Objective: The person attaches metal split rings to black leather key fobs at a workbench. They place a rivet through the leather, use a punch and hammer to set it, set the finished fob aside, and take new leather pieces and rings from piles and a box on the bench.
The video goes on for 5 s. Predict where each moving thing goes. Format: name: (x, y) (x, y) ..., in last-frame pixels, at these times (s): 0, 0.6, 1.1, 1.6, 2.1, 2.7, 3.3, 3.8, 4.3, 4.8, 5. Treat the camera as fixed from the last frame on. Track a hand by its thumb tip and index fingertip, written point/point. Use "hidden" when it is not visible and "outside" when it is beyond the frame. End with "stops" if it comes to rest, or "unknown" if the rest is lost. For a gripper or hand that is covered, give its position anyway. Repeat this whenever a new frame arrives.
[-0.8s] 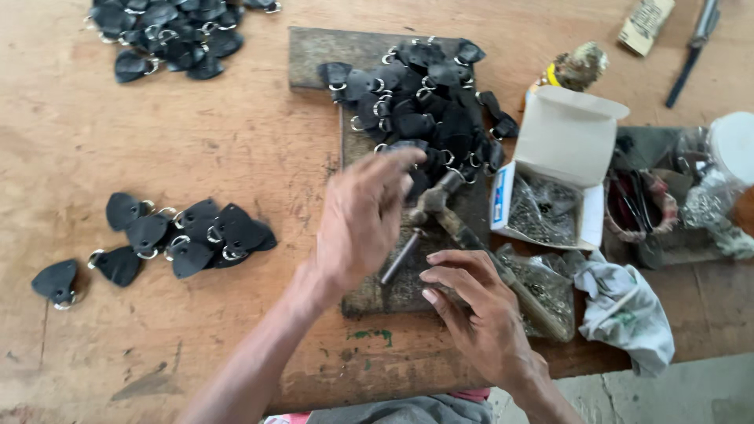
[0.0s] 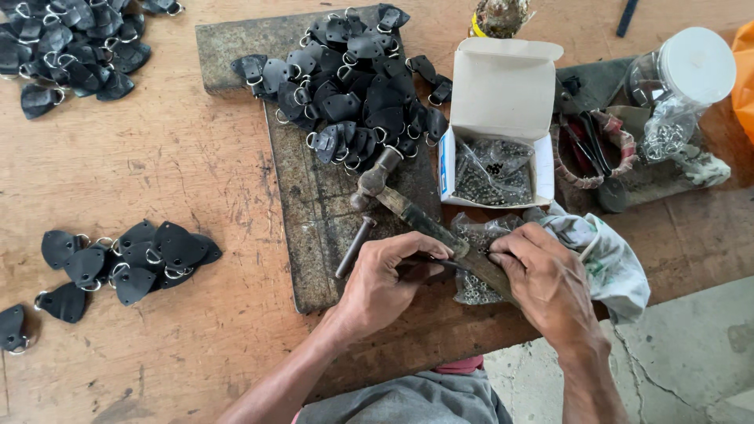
black leather key fob with metal ring: (438, 263) (432, 271) (444, 280) (447, 286) (447, 292) (453, 274) (444, 256) (439, 242) (445, 230) (448, 225) (452, 225)
left hand: (435, 271)/(443, 253) (425, 276)/(431, 264) (425, 282)/(428, 274) (427, 287)/(431, 278) (419, 290)/(431, 278) (436, 300)/(446, 267) (441, 264)/(437, 253) (439, 258)/(437, 250) (442, 251)/(442, 244) (446, 248)/(442, 239) (449, 249)/(444, 236)
right hand: (498, 260)/(495, 249) (489, 261)/(492, 251) (493, 269)/(490, 258) (495, 265)/(493, 258) (447, 277)/(447, 271) (458, 270)/(460, 260) (515, 207)/(516, 198) (511, 198)/(515, 198) (455, 251)/(449, 242) (451, 242)/(453, 232) (454, 241)/(463, 230)

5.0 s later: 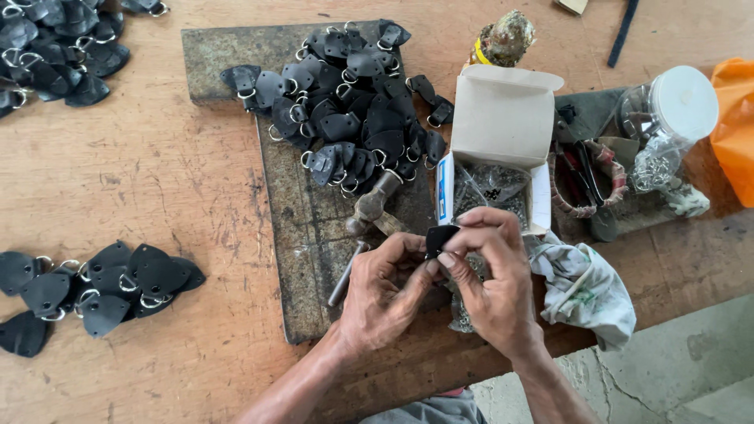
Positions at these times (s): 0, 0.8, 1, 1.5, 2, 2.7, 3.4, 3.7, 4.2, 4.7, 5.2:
black leather key fob with metal ring: (441, 240) (424, 261) (397, 274) (370, 272) (360, 286) hidden hidden hidden (362, 269) (377, 287) (361, 285)
metal rod punch: (346, 276) (346, 252) (346, 248) (263, 274) (323, 276) (358, 284) (375, 264) (374, 260) (329, 241) (348, 229) (332, 249)
ball-peen hammer with wooden handle: (406, 239) (406, 239) (406, 239) (406, 239) (406, 239) (436, 231) (683, 347) (471, 290) (454, 231) (446, 244) (446, 244)
left hand: (437, 265)/(432, 251) (388, 253)/(363, 225) (348, 247)/(342, 234) (288, 273)/(280, 253) (342, 280)/(340, 270) (359, 285)/(362, 266) (377, 265)/(373, 245) (376, 265)/(370, 254) (349, 244)/(340, 241) (359, 227)/(339, 226) (351, 286)/(359, 257)
right hand: (442, 256)/(451, 246) (437, 265)/(435, 253) (412, 274)/(405, 260) (366, 308)/(371, 251) (351, 321)/(362, 262) (397, 205)/(419, 173) (683, 326)/(675, 290) (457, 284)/(466, 266) (416, 216)/(420, 174) (382, 292)/(389, 277) (382, 278)/(388, 274)

